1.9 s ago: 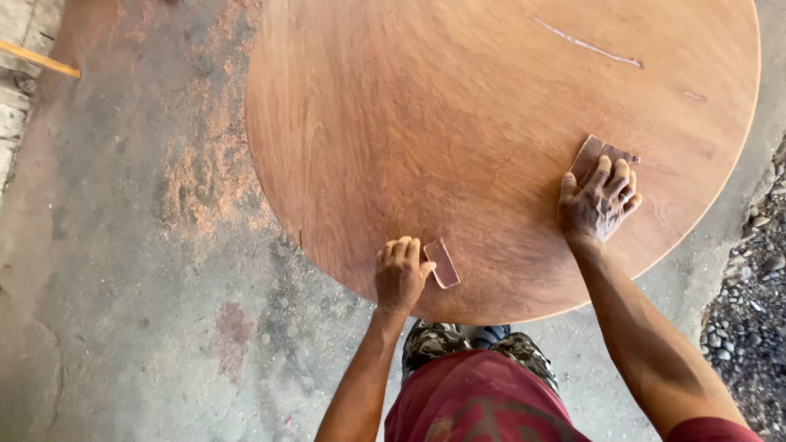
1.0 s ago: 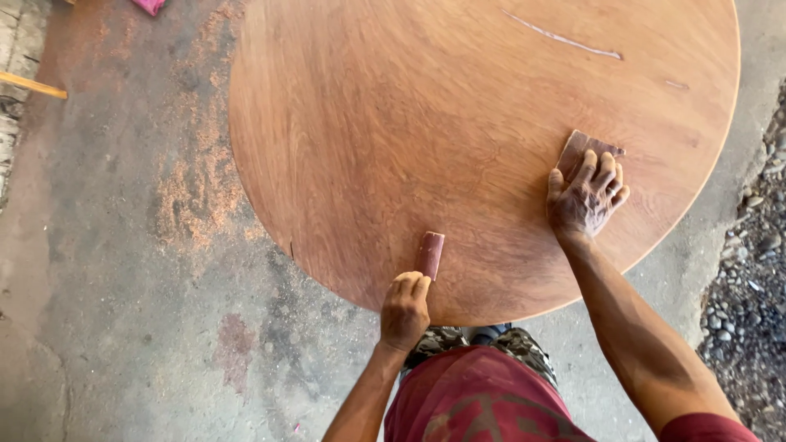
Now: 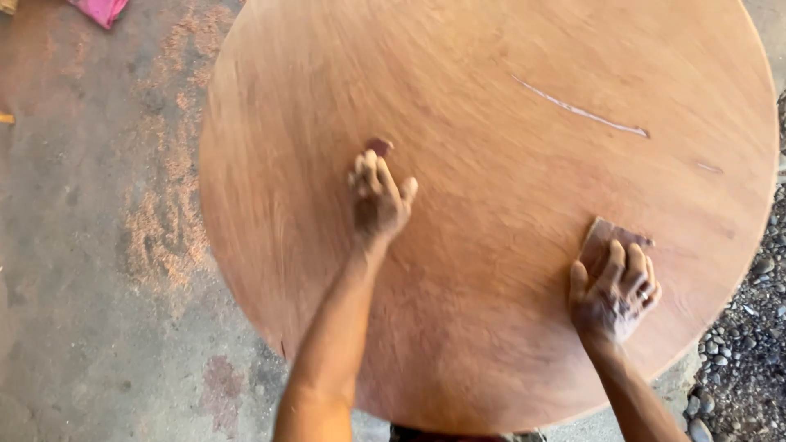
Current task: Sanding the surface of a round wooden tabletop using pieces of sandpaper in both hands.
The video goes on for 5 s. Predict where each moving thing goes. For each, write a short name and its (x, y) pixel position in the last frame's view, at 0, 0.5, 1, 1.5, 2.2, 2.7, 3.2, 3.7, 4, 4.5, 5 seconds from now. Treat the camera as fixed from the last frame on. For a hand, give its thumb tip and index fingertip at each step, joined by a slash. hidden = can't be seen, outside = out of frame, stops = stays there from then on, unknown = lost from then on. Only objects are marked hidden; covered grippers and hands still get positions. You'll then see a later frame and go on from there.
small folded sandpaper piece: (375, 155) (349, 59) (395, 395) (331, 117) (374, 329) (299, 68) (372, 330) (349, 214) (345, 129) (406, 396) (357, 131)
large creased sandpaper sheet: (614, 252) (616, 263) (614, 286) (606, 280) (607, 285) (616, 283) (598, 273) (588, 269) (591, 267) (579, 276) (583, 253)
left hand: (412, 180)/(376, 156) (386, 75)/(351, 55) (437, 426)/(398, 398) (363, 127)/(334, 109) (413, 353)/(379, 335) (333, 70)/(308, 58) (406, 353)/(377, 333) (371, 233)/(353, 212) (368, 142)/(351, 128) (425, 426)/(408, 393) (384, 145)/(367, 123)
right hand: (575, 264)/(617, 248) (579, 276)/(621, 254) (574, 295)/(616, 283) (570, 293)/(611, 272) (566, 296)/(608, 284) (581, 291)/(617, 277) (557, 288)/(599, 267) (548, 283)/(592, 258) (551, 280)/(595, 256) (536, 285)/(582, 266) (543, 266)/(586, 243)

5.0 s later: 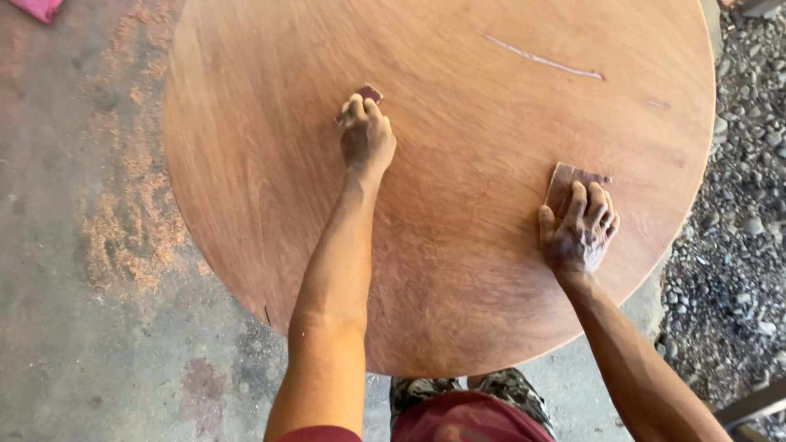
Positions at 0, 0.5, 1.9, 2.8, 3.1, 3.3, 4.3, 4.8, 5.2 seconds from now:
small folded sandpaper piece: (360, 104) (441, 325) (425, 185) (426, 158) (491, 320) (469, 224) (507, 312) (400, 200) (426, 285)
large creased sandpaper sheet: (576, 193) (583, 176) (580, 175) (580, 171) (578, 171) (580, 171) (574, 169) (571, 168) (571, 163)
left hand: (386, 116)/(369, 96) (468, 347)/(449, 321) (456, 207)/(427, 183) (465, 184)/(425, 158) (526, 367)/(499, 320) (509, 255)/(473, 220) (543, 368)/(513, 315) (444, 221)/(405, 196) (473, 315)/(428, 284)
right hand: (542, 210)/(578, 183) (546, 194)/(584, 171) (544, 192)/(582, 168) (544, 189)/(581, 162) (540, 189)/(580, 163) (541, 188)/(580, 162) (536, 188)/(575, 161) (534, 186)/(573, 157) (533, 181)/(573, 151)

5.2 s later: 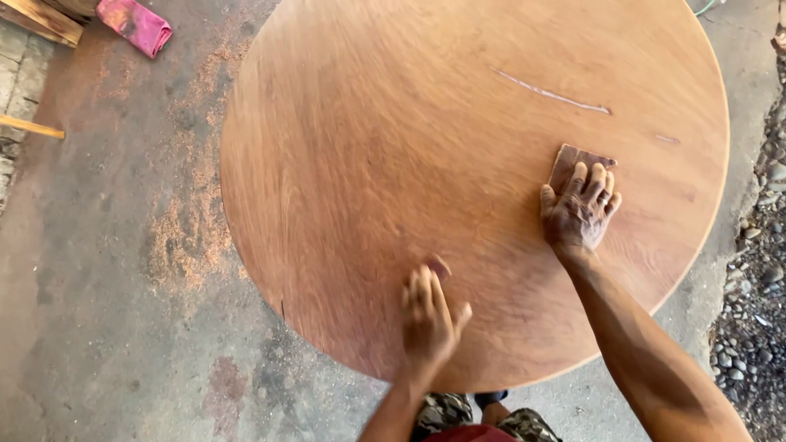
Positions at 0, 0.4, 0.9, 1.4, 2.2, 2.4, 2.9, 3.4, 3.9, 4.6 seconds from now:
small folded sandpaper piece: (429, 273) (373, 63) (408, 105) (471, 307) (377, 95) (446, 198) (356, 180) (374, 172) (460, 280) (507, 259)
large creased sandpaper sheet: (581, 174) (592, 185) (575, 182) (543, 131) (558, 132) (563, 116) (556, 108) (551, 103) (539, 119) (540, 115)
left hand: (470, 306)/(430, 272) (406, 81)/(373, 58) (445, 124)/(407, 100) (515, 323)/(475, 303) (412, 100)/(378, 90) (484, 209)/(450, 195) (379, 187)/(356, 175) (401, 170)/(372, 168) (497, 279)/(461, 276) (548, 255)/(509, 253)
right hand: (544, 188)/(585, 163) (557, 201)/(596, 176) (550, 206)/(573, 175) (521, 161)/(539, 122) (535, 161)/(554, 123) (539, 144)/(559, 107) (534, 140)/(553, 103) (526, 137)/(549, 97) (535, 145)/(535, 116) (538, 140)/(535, 112)

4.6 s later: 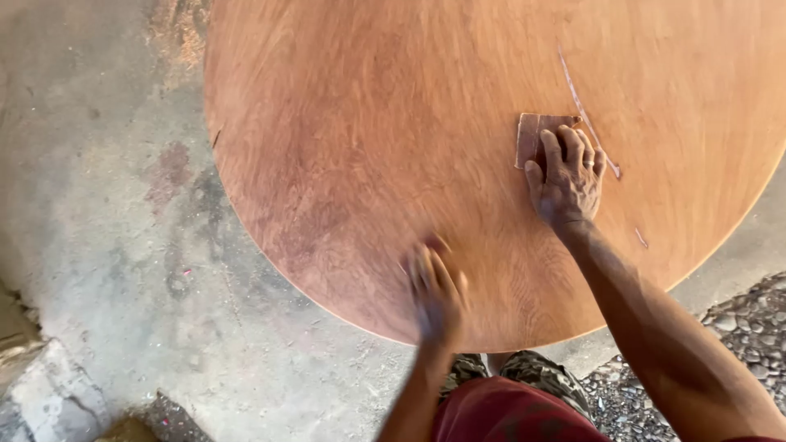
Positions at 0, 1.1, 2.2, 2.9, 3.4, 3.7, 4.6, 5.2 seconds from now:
small folded sandpaper piece: (426, 253) (462, 282) (435, 271) (403, 238) (342, 215) (324, 170) (269, 172) (395, 145)
left hand: (463, 272)/(432, 249) (507, 312)/(467, 276) (476, 296)/(440, 269) (446, 250)/(406, 231) (382, 219)/(343, 209) (367, 171)/(325, 163) (315, 166)/(266, 169) (442, 173)/(400, 139)

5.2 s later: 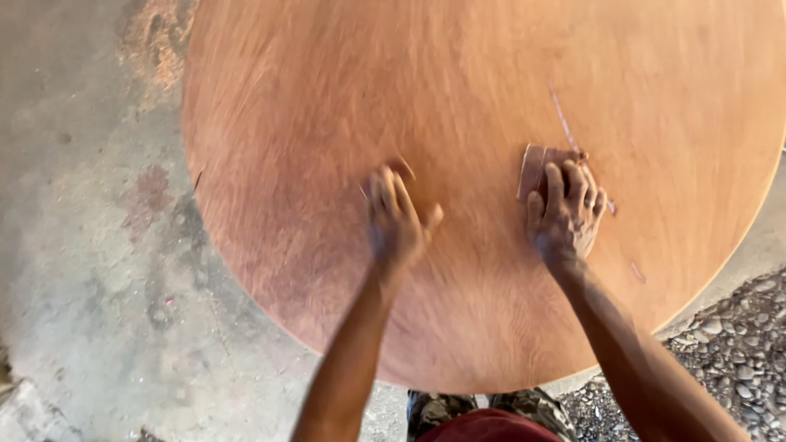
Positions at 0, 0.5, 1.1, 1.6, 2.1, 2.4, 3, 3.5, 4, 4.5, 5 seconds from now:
small folded sandpaper piece: (387, 179) (439, 227) (407, 116) (450, 323) (418, 159) (445, 310) (430, 229) (423, 203) (448, 288) (419, 188) (426, 189)
left hand: (438, 207)/(392, 173) (487, 253)/(448, 223) (458, 137)/(410, 104) (500, 353)/(458, 317) (469, 178)/(424, 151) (493, 338)/(452, 306) (475, 247)/(436, 222) (475, 215)/(429, 191) (495, 316)/(454, 288) (465, 206)/(425, 180) (455, 204)/(435, 179)

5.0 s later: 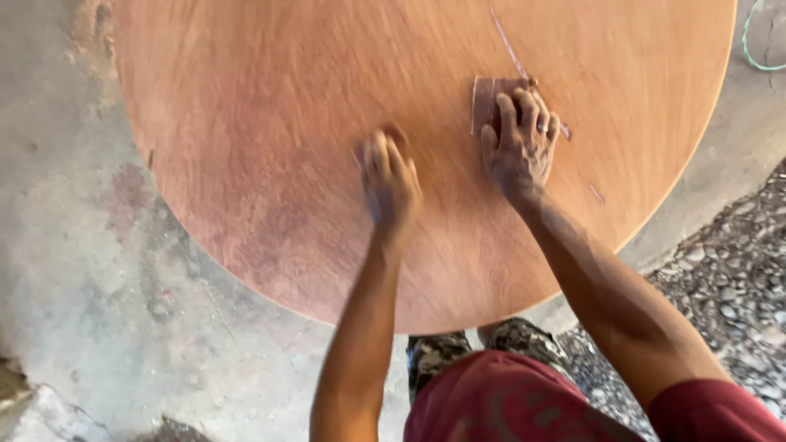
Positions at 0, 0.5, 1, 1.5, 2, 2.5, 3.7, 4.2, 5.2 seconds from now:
small folded sandpaper piece: (379, 144) (449, 312) (339, 59) outside (406, 221) (416, 261) (353, 253) outside (394, 336)
large creased sandpaper sheet: (504, 107) (501, 113) (494, 131) (483, 144) (500, 143) (532, 96) (536, 87) (518, 68) (545, 95)
left hand: (411, 157)/(387, 132) (470, 334)/(456, 310) (362, 78)/(346, 51) outside (431, 238)/(415, 218) (429, 279)/(422, 257) (384, 261)/(358, 245) outside (390, 321)/(381, 315)
right hand: (486, 130)/(502, 97) (483, 137)/(500, 103) (479, 153)/(494, 124) (468, 164)/(484, 135) (482, 165)/(498, 133) (512, 125)/(532, 87) (514, 120)/(540, 77) (497, 97)/(520, 60) (516, 123)/(544, 84)

